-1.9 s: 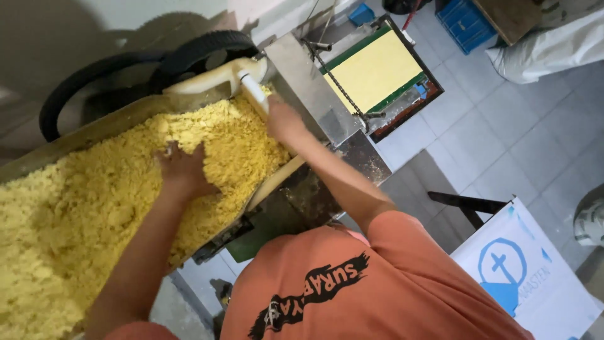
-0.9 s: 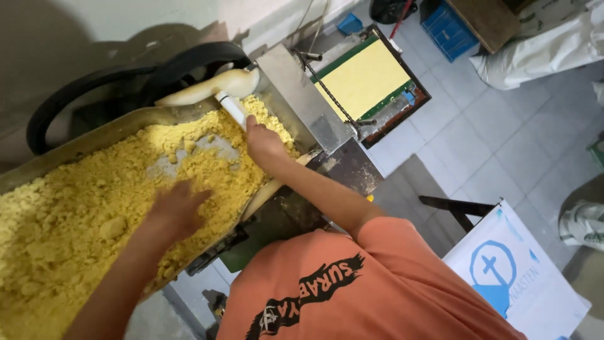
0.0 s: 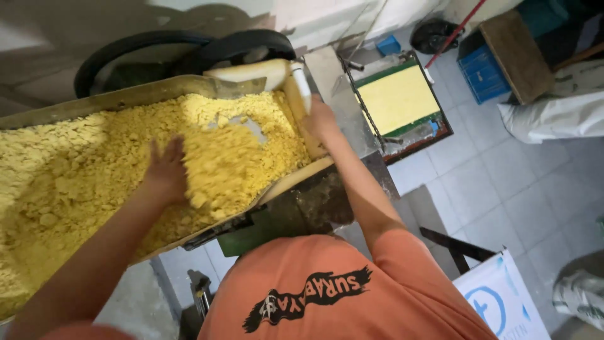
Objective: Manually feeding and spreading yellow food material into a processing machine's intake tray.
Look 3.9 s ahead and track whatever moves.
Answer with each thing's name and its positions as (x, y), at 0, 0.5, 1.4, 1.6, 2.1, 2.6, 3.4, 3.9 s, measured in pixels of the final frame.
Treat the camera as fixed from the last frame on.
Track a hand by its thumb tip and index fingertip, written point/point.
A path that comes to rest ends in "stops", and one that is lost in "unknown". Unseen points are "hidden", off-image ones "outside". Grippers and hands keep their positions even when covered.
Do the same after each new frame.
white-handled pusher paddle: (302, 99) (287, 101) (280, 103) (292, 99) (279, 100) (294, 102) (298, 101) (286, 100)
crumbly yellow dough: (156, 175) (129, 187) (136, 175) (149, 177) (140, 180) (140, 198) (137, 190) (126, 188)
left hand: (189, 187)/(184, 166) (262, 168)/(242, 131) (108, 250)/(111, 203) (129, 255)/(107, 195) (187, 207)/(184, 146) (252, 164)/(250, 125) (206, 202)/(225, 196) (22, 163)/outside
right hand: (302, 120)/(310, 103) (291, 129)/(300, 107) (280, 134)/(291, 106) (301, 120)/(305, 101) (287, 130)/(294, 106) (299, 124)/(306, 103) (300, 123)/(309, 102) (297, 120)/(297, 109)

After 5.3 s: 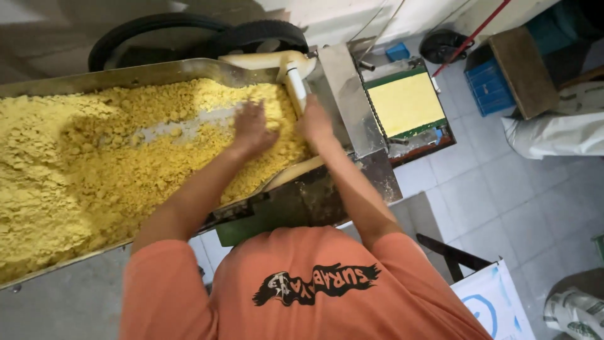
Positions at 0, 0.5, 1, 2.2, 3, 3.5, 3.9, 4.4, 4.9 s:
white-handled pusher paddle: (297, 93) (292, 89) (312, 92) (293, 87) (291, 89) (305, 94) (286, 98) (303, 98) (311, 97)
crumbly yellow dough: (142, 170) (140, 172) (136, 163) (121, 179) (138, 159) (138, 159) (134, 166) (131, 175) (137, 179)
left hand: (280, 138)/(262, 102) (219, 192)/(245, 166) (129, 237)/(105, 168) (270, 155)/(251, 113) (188, 145)/(180, 128) unknown
right hand: (300, 124)/(309, 102) (300, 119)/(306, 98) (316, 104)/(320, 89) (303, 123)/(310, 98) (300, 120)/(303, 98) (307, 113)/(315, 94) (292, 129)/(300, 104) (304, 117)/(311, 93) (310, 115)/(323, 94)

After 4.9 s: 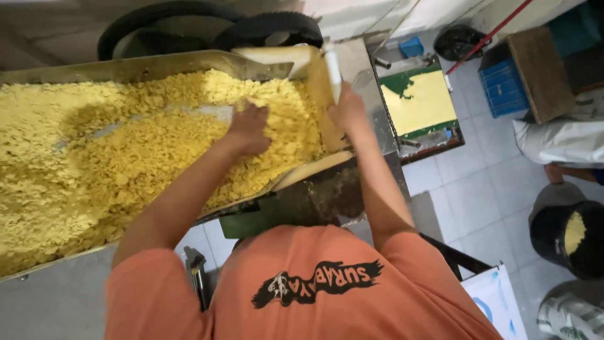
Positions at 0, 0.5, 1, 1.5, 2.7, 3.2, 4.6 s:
white-handled pusher paddle: (328, 90) (304, 85) (320, 86) (313, 86) (317, 86) (335, 86) (320, 90)
crumbly yellow dough: (146, 165) (157, 156) (167, 159) (164, 156) (165, 151) (162, 152) (135, 167)
left hand: (270, 145)/(266, 110) (268, 160)/(271, 155) (212, 198)/(205, 154) (238, 173)/(235, 126) (295, 134)/(302, 119) (278, 151)/(273, 146) (236, 168)/(219, 121)
right hand: (326, 108)/(340, 87) (306, 123)/(319, 95) (322, 111)/(332, 92) (319, 112)/(325, 96) (317, 117)/(330, 95) (332, 109)/(345, 88) (321, 114)/(331, 96)

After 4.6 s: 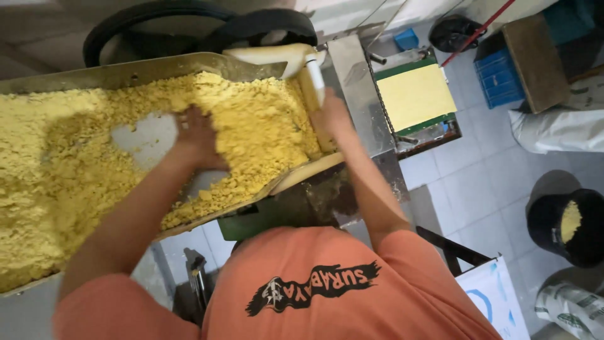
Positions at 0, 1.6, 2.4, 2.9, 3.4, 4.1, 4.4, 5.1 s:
white-handled pusher paddle: (314, 91) (307, 91) (311, 89) (304, 89) (324, 81) (306, 89) (312, 92) (312, 87)
crumbly yellow dough: (127, 175) (73, 181) (121, 173) (131, 181) (117, 184) (125, 182) (142, 180) (126, 185)
left hand: (232, 172)/(213, 124) outside (83, 102)/(55, 102) (236, 104)/(217, 81) (285, 142)/(291, 135) (225, 175)/(223, 167) (151, 229)/(137, 162) (246, 167)/(245, 124)
right hand: (316, 114)/(325, 96) (315, 108)/(314, 99) (315, 110)/(319, 99) (306, 119)/(316, 101) (323, 104)/(338, 80) (313, 112)/(320, 92) (316, 114)/(320, 95) (313, 111)/(325, 90)

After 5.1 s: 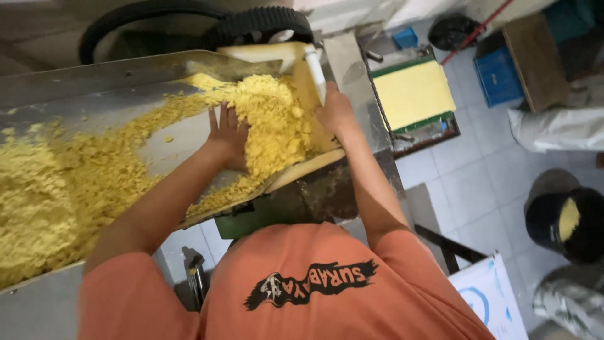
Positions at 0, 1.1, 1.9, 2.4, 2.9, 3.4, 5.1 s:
white-handled pusher paddle: (312, 87) (299, 91) (309, 86) (325, 87) (300, 89) (308, 87) (298, 88)
crumbly yellow dough: (127, 184) (131, 176) (141, 175) (147, 175) (148, 165) (165, 152) hidden
left hand: (246, 167)/(246, 124) (83, 196)/(75, 147) unknown
right hand: (313, 111)/(325, 90) (305, 121)/(308, 105) (313, 116)/(322, 97) (323, 109)/(335, 87) (308, 126)/(314, 101) (313, 118)/(321, 101) (303, 115)/(307, 98)

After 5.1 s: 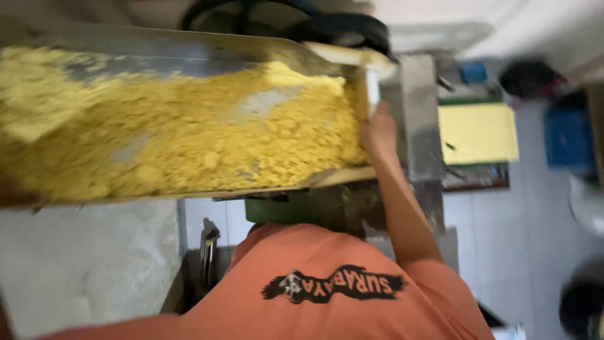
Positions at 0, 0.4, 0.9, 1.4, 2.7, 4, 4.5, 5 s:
white-handled pusher paddle: (370, 97) (387, 107) (373, 103) (389, 100) (365, 95) (371, 100) (376, 100) (386, 92)
crumbly yellow dough: hidden (192, 141) (224, 138) (229, 152) (216, 154) (310, 136) (320, 133) (317, 142)
right hand: (367, 124)/(375, 109) (383, 126)/(391, 116) (372, 128)/(384, 111) (376, 127)/(395, 108) (361, 126)/(371, 110) (367, 132)/(374, 119) (377, 132)/(381, 119) (388, 121)/(398, 103)

